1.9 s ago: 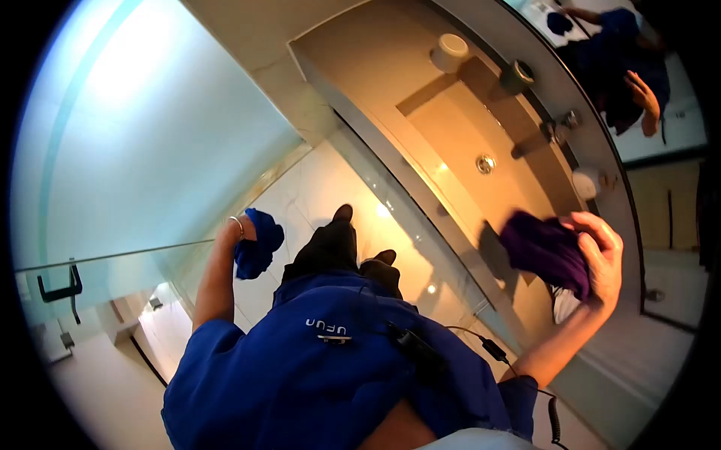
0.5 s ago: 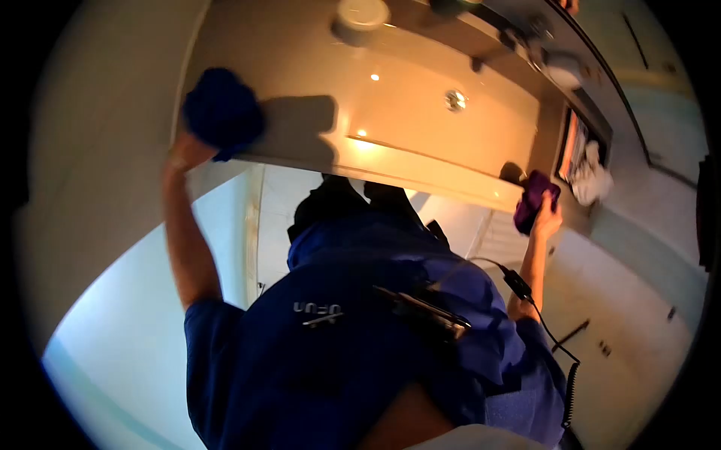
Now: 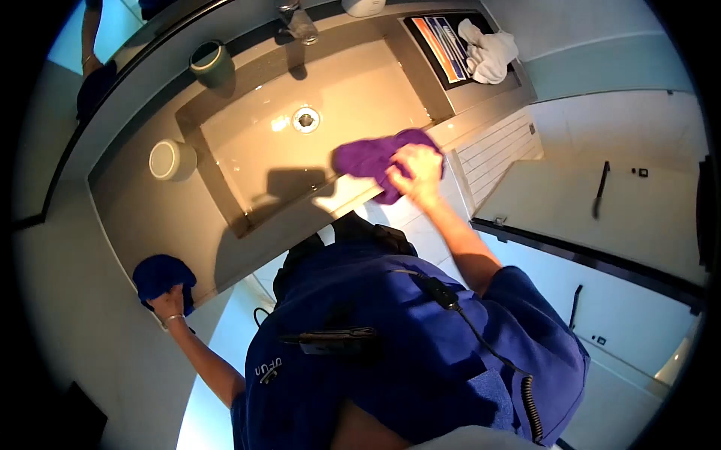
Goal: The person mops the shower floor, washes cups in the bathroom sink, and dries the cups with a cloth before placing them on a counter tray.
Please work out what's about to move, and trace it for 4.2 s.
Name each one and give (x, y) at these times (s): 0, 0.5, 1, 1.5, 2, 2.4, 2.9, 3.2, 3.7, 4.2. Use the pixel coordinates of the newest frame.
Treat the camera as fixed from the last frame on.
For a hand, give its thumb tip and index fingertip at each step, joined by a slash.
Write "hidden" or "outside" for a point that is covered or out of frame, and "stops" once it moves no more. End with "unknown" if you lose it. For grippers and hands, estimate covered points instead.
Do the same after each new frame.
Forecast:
purple cloth: (383, 161) (433, 145) (310, 164) (178, 231) (219, 207) stops
off-white cup: (172, 160) (172, 160) (172, 160) (172, 160) (172, 160) (174, 166) (251, 130) (391, 88) (487, 101) (542, 98)
white cloth: (488, 52) (488, 52) (488, 52) (488, 52) (488, 52) (491, 48) (554, 52) (536, 55) (522, 69) (508, 60)
left hand: (176, 279)/(156, 270) (177, 277)/(163, 266) (184, 274)/(165, 280) (177, 284)/(157, 274) (186, 182)/(147, 149) (175, 170)/(150, 154) (255, 140)/(199, 125) (385, 91)/(361, 75) (480, 79)/(483, 96) (544, 105)/(556, 82)
right hand: (394, 167)/(399, 158) (431, 151)/(439, 137) (313, 141)/(297, 130) (210, 227)/(199, 201) (431, 103)/(429, 103) (491, 74)/(494, 67) (603, 49)/(601, 44) (580, 55)/(579, 48) (517, 99)/(516, 95) (525, 90)/(517, 81)

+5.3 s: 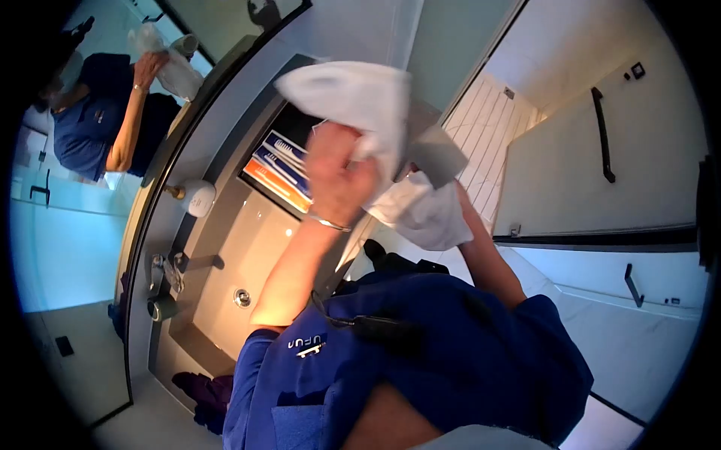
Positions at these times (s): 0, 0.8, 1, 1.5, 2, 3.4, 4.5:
off-white cup: (436, 155) (395, 202) (394, 183) (356, 193) (365, 172) (343, 164) (309, 88)
white cloth: (383, 152) (369, 175) (368, 174) (365, 238) (362, 224) (360, 225) (367, 191)
left hand: (368, 157)/(364, 139) (393, 220)/(361, 178) (384, 208)/(354, 184) (329, 170)/(357, 177) (341, 153)/(351, 155) (357, 173)/(323, 142) (238, 255)/(236, 254)
right hand: (425, 177)/(412, 170) (383, 177)/(369, 169) (396, 173)/(390, 164) (347, 184)/(337, 175) (350, 169)/(356, 156) (347, 128)/(339, 143) (365, 135)/(358, 125)

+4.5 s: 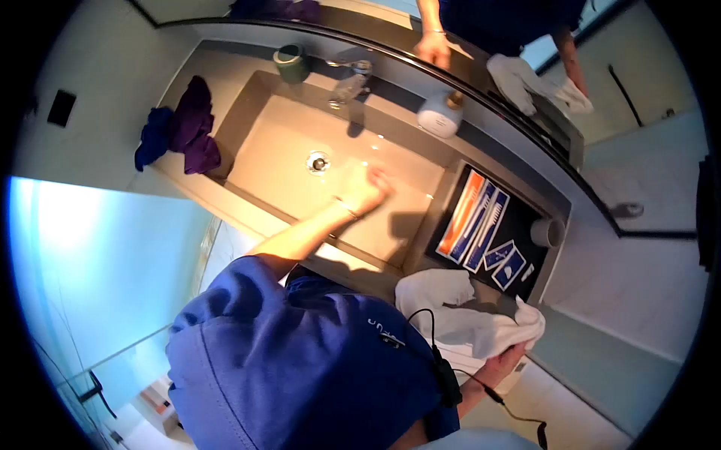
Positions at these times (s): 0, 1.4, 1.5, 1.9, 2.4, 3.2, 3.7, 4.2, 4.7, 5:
dark green cup: (292, 64) (401, 276) (399, 294) (462, 328) (491, 388) (453, 360) (474, 343) (474, 341) (463, 319) (484, 317)
white cloth: (467, 315) (449, 309) (446, 315) (474, 304) (445, 332) (423, 342) (435, 341) (461, 321) (453, 339) (429, 317)
left hand: (387, 179)/(387, 175) (413, 256)/(415, 263) (417, 273)/(418, 291) (455, 343)/(486, 317) (438, 292)/(428, 278) (475, 352)/(487, 343) (470, 337)/(494, 317) (497, 287)/(479, 311) (481, 298)/(474, 318) (492, 327)/(512, 307)
right hand: (526, 328)/(530, 313) (439, 301)/(452, 284) (439, 302)/(469, 280) (481, 311)/(482, 297) (495, 389)/(503, 363) (458, 350)/(455, 339) (473, 331)/(472, 316) (480, 346)/(495, 343) (481, 312)/(496, 291) (487, 303)/(484, 289)

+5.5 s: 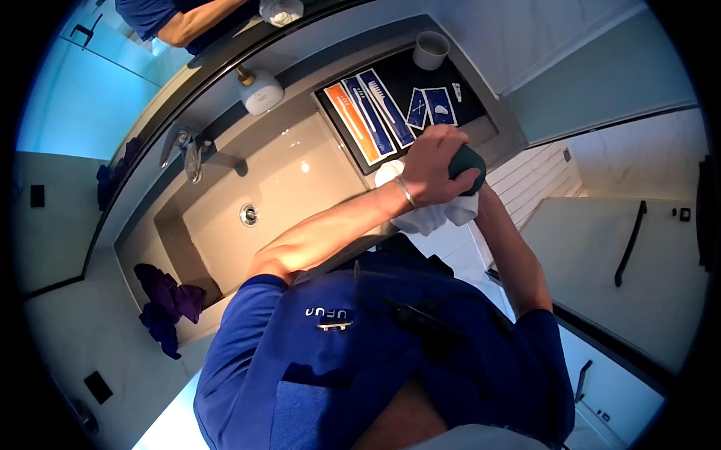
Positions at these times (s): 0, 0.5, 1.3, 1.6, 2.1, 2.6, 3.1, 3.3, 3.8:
dark green cup: (465, 169) (457, 156) (437, 162) (433, 163) (399, 171) (414, 219) (423, 160) (396, 85) (403, 67)
white cloth: (435, 210) (427, 202) (446, 196) (443, 198) (434, 180) (427, 183) (457, 205) (443, 175) (419, 173)
left hand: (472, 165)/(465, 138) (460, 157)/(443, 120) (432, 189)/(433, 132) (436, 188)/(431, 135) (392, 187)/(411, 157) (407, 212)/(417, 212) (410, 180)/(433, 138) (397, 114)/(388, 65) (411, 89)/(390, 51)
right hand: (460, 147)/(445, 147) (461, 138)/(445, 134) (470, 146)/(452, 140) (455, 133)/(444, 136) (434, 214)/(422, 168) (437, 250)/(435, 231) (484, 194)/(460, 171) (485, 167)/(478, 147) (418, 212)/(421, 171)

